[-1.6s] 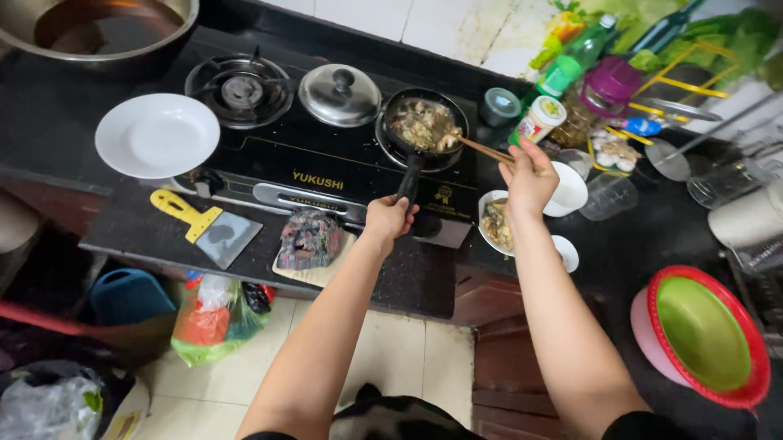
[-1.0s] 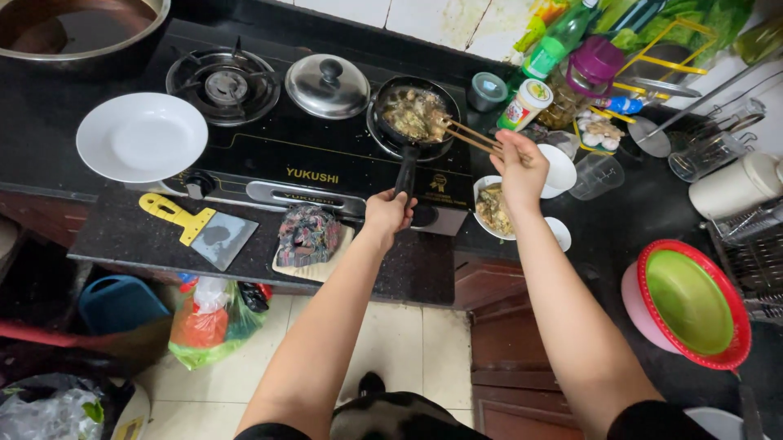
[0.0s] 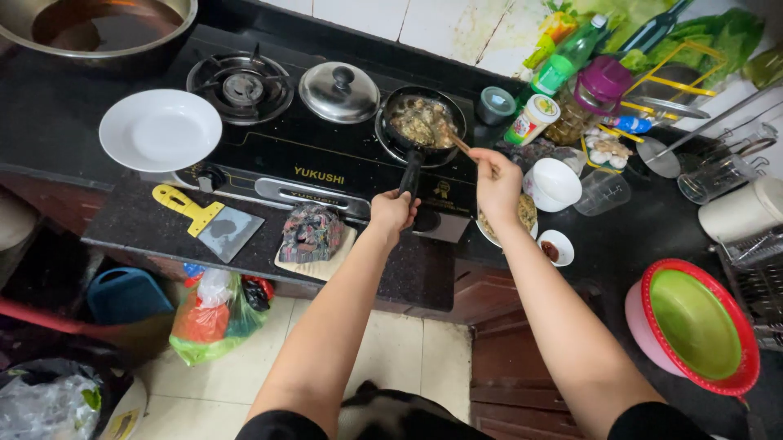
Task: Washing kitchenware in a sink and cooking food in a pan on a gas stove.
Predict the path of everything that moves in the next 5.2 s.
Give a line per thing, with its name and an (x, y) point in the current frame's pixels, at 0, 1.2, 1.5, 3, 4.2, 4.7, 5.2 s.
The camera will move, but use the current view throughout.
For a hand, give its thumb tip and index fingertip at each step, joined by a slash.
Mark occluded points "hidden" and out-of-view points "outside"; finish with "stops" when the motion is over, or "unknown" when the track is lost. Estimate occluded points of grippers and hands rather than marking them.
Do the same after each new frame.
wooden chopsticks: (466, 149) (455, 139) (451, 140) (446, 138) (455, 135) (462, 124) (460, 132)
left hand: (409, 192)/(413, 192) (407, 193)/(413, 193) (407, 198)/(414, 197) (402, 199)/(396, 195) (400, 194)/(407, 195) stops
right hand: (481, 157)/(471, 151) (465, 141)/(454, 138) (459, 148)/(449, 146) (449, 158)/(437, 159) (463, 138)/(453, 139) (500, 132)/(503, 125) (483, 131)/(478, 126)

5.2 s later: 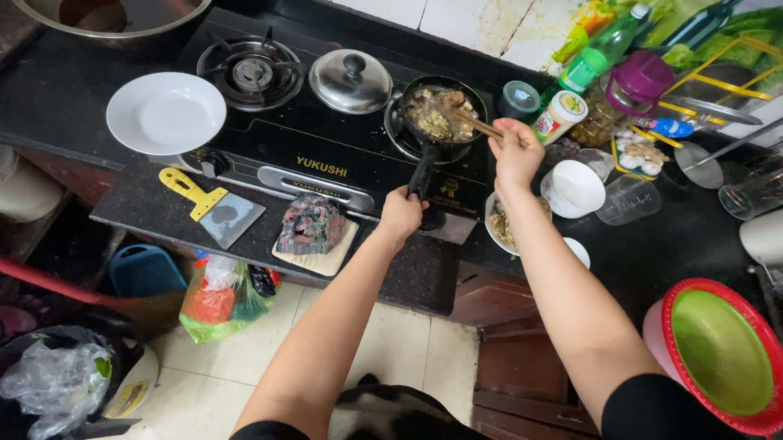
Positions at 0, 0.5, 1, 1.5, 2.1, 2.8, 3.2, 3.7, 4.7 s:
wooden chopsticks: (482, 127) (476, 124) (461, 117) (495, 123) (492, 140) (479, 142) (459, 131) (441, 126) (467, 113)
right hand: (507, 125)/(502, 121) (487, 128)/(477, 129) (480, 133)/(468, 134) (510, 131)/(499, 130) (504, 151)/(491, 149) (498, 152)/(485, 151) (478, 125)/(470, 122) (448, 137)/(436, 134) (498, 117)/(491, 112)

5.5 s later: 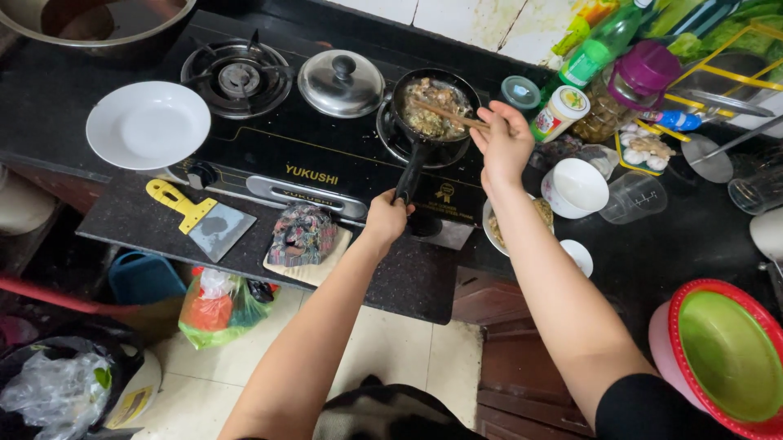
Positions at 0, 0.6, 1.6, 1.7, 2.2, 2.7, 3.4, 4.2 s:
wooden chopsticks: (458, 117) (440, 122) (457, 118) (451, 124) (457, 126) (478, 140) (482, 153) (487, 198)
small black frying pan: (436, 108) (438, 109) (436, 113) (436, 114) (437, 114) (437, 116) (444, 119) (447, 125)
left hand: (403, 198)/(406, 190) (404, 197)/(408, 191) (402, 200)/(405, 194) (402, 201)/(407, 195) (403, 200)/(404, 190) (402, 200)/(404, 191) (405, 201)/(409, 193) (389, 206)/(394, 199)
right hand: (496, 113)/(493, 106) (455, 124)/(447, 118) (473, 113)/(466, 111) (468, 118)/(459, 114) (476, 118)/(467, 113) (507, 121)/(498, 120) (509, 155)/(498, 150) (440, 236)/(460, 211)

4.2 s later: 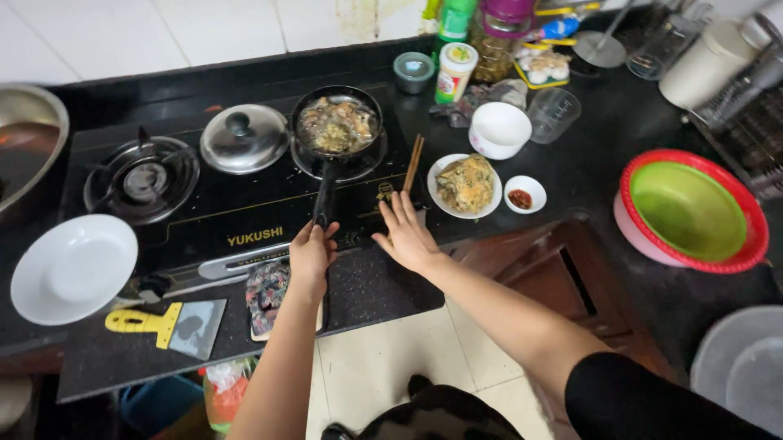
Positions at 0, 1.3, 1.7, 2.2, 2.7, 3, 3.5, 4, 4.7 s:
left hand: (317, 226)/(322, 216) (601, 435)/(595, 421) outside outside outside outside outside outside outside
right hand: (377, 232)/(385, 200) outside outside outside outside outside outside outside outside

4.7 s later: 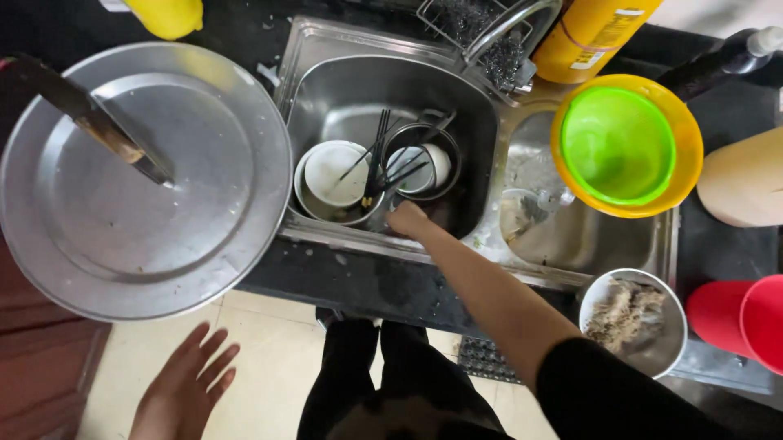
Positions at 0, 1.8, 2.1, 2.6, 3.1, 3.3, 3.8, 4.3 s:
slotted metal spatula: (414, 159) (417, 135) (402, 122) (380, 102) (390, 108) (392, 127) (374, 157) (357, 156)
metal faucet handle: (522, 76) (497, 75) (489, 79) (492, 72) (478, 64) stops
left hand: (192, 347)/(208, 328) (401, 101)/(404, 101) (413, 88)/(417, 96) (414, 78)/(416, 81) (409, 112)/(412, 112) (402, 146)/(409, 144) (371, 189)/(383, 192) (352, 187)/(364, 192)
right hand: (385, 216)/(397, 226) (497, 92)/(499, 86) (489, 93)/(490, 78) (496, 91)/(494, 70) (480, 95)/(478, 96) (406, 107)/(408, 108) (344, 112)/(353, 115) (361, 98)/(349, 101)

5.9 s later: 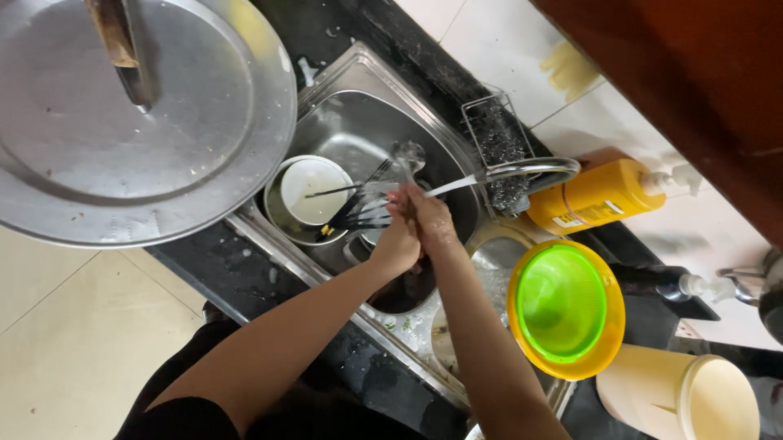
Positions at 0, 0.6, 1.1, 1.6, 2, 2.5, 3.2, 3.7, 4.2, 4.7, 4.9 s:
slotted metal spatula: (409, 196) (414, 185) (388, 203) (330, 183) (328, 197) (389, 217) (422, 224) (409, 246) (400, 210) (387, 217) (384, 218)
metal faucet handle: (514, 205) (514, 205) (513, 206) (515, 209) (515, 213) (513, 220) (513, 220) (513, 220) (513, 220) (492, 210) (495, 207)
left hand: (410, 224)/(404, 222) (412, 151)/(417, 156) (394, 177)/(395, 181) (323, 170)/(327, 169) (316, 178)/(320, 178) (369, 197)/(389, 202) (371, 191)/(377, 183) (395, 204)/(374, 183) (416, 201)/(408, 178) (424, 215)/(430, 187) (427, 210)/(432, 193)
right hand: (416, 186)/(402, 190) (429, 239)/(418, 249) (514, 207)/(522, 201) (506, 215)/(515, 206) (504, 224)/(518, 220) (402, 264)/(396, 256) (421, 272)/(412, 266) (407, 280)/(399, 270) (513, 209)/(523, 198) (495, 218)/(502, 209) (491, 217)/(496, 204)

